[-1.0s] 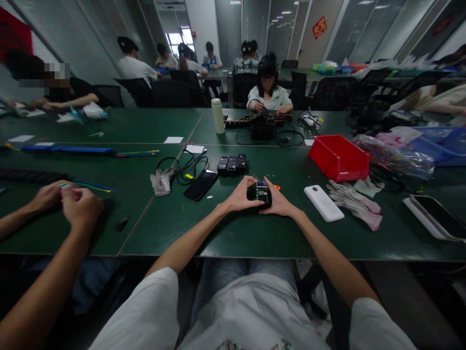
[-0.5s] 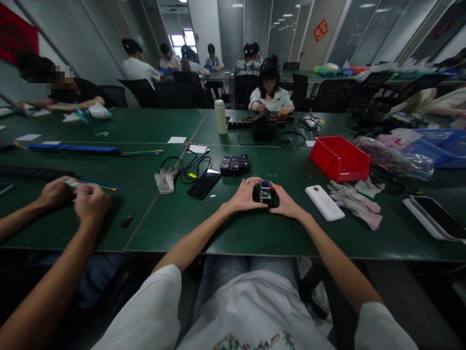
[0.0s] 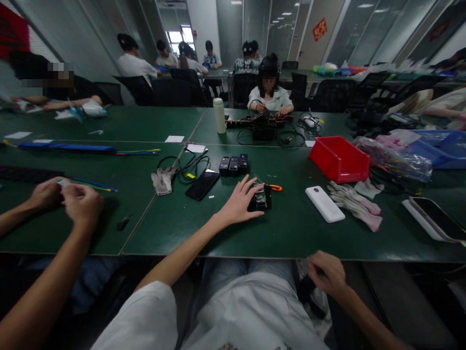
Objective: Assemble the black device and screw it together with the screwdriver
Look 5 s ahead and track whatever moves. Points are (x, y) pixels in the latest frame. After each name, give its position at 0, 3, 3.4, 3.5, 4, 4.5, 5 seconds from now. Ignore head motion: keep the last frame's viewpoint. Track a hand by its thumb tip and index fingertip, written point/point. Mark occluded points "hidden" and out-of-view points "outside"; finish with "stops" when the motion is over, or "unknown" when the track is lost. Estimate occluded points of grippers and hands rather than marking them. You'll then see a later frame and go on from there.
black device housing: (252, 203) (252, 203) (252, 203) (252, 203) (252, 203) (246, 191) (245, 193)
right hand: (311, 261)/(307, 259) (328, 255)/(323, 252) unknown

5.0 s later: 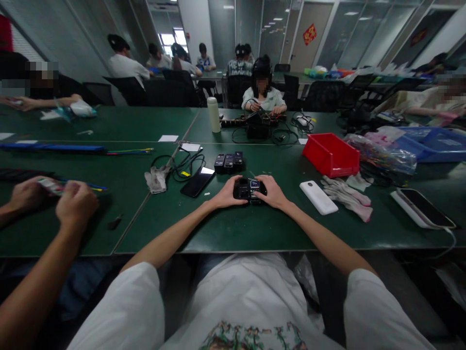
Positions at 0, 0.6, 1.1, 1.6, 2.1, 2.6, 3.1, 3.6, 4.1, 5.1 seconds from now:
left hand: (246, 202)/(243, 176) (245, 204)/(243, 177) (245, 205)/(244, 178) (246, 205)/(245, 179) (246, 205)/(244, 178) (243, 193)/(239, 173) (241, 186)/(240, 176) (241, 182)/(245, 184) (249, 184)/(247, 180) (251, 192)/(246, 182)
right hand: (255, 193)/(255, 178) (250, 204)/(253, 177) (252, 205)/(254, 177) (252, 204)/(254, 178) (253, 205)/(254, 177) (252, 204)/(255, 176) (253, 203)/(256, 175) (250, 205)/(256, 174) (250, 203)/(253, 176) (249, 214)/(249, 180)

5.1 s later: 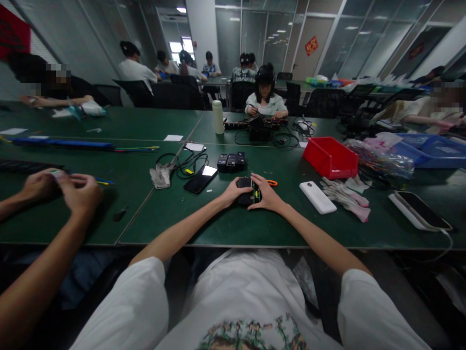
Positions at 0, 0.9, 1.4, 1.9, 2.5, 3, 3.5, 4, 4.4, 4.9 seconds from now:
right hand: (250, 210)/(251, 177) (248, 211)/(249, 177) (254, 202)/(254, 176) (252, 203)/(253, 178) (252, 202)/(252, 177) (252, 203)/(252, 177) (252, 203)/(254, 175) (253, 203)/(254, 176) stops

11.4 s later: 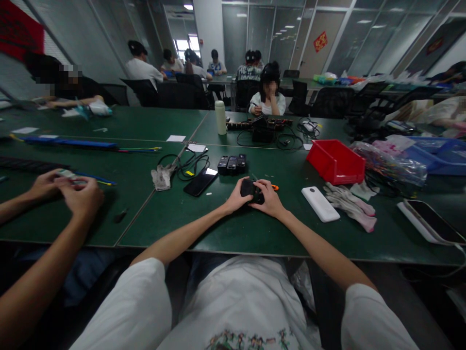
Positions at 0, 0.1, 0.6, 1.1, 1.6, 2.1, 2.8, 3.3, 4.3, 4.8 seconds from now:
left hand: (253, 197)/(249, 178) (252, 195)/(249, 179) (246, 182)/(249, 180) (250, 186)/(244, 179) (249, 185)/(253, 182) (249, 186)/(253, 183) (249, 185)/(252, 183) (248, 186)/(253, 183) (246, 184)/(253, 183) (249, 189)/(253, 182)

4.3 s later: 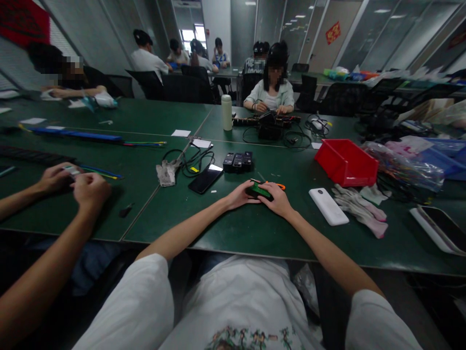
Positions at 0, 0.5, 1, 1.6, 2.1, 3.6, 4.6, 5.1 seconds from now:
black device housing: (259, 194) (260, 192) (260, 192) (260, 184) (260, 180) (253, 178) stops
green circuit board with screen: (261, 192) (262, 191) (262, 189) (260, 182) (259, 179) (254, 176) stops
flat black back cover: hidden hidden hidden hidden hidden (270, 191) (272, 171) (262, 180)
orange-handled screwdriver: (280, 187) (280, 187) (280, 187) (280, 187) (280, 187) (280, 187) (273, 170) (273, 161)
left hand: (254, 184)/(261, 183) (257, 189)/(260, 182) (256, 183)/(261, 181) (254, 178)/(258, 174) (258, 181)/(258, 173) (251, 171)/(257, 171) (251, 172)/(250, 167) (255, 183)/(255, 173)
right hand: (261, 198)/(259, 187) (260, 198)/(260, 187) (260, 196)/(260, 185) (263, 192)/(261, 181) (265, 189)/(262, 177) (269, 203)/(263, 183) (280, 168)/(282, 165) (269, 178)/(270, 177)

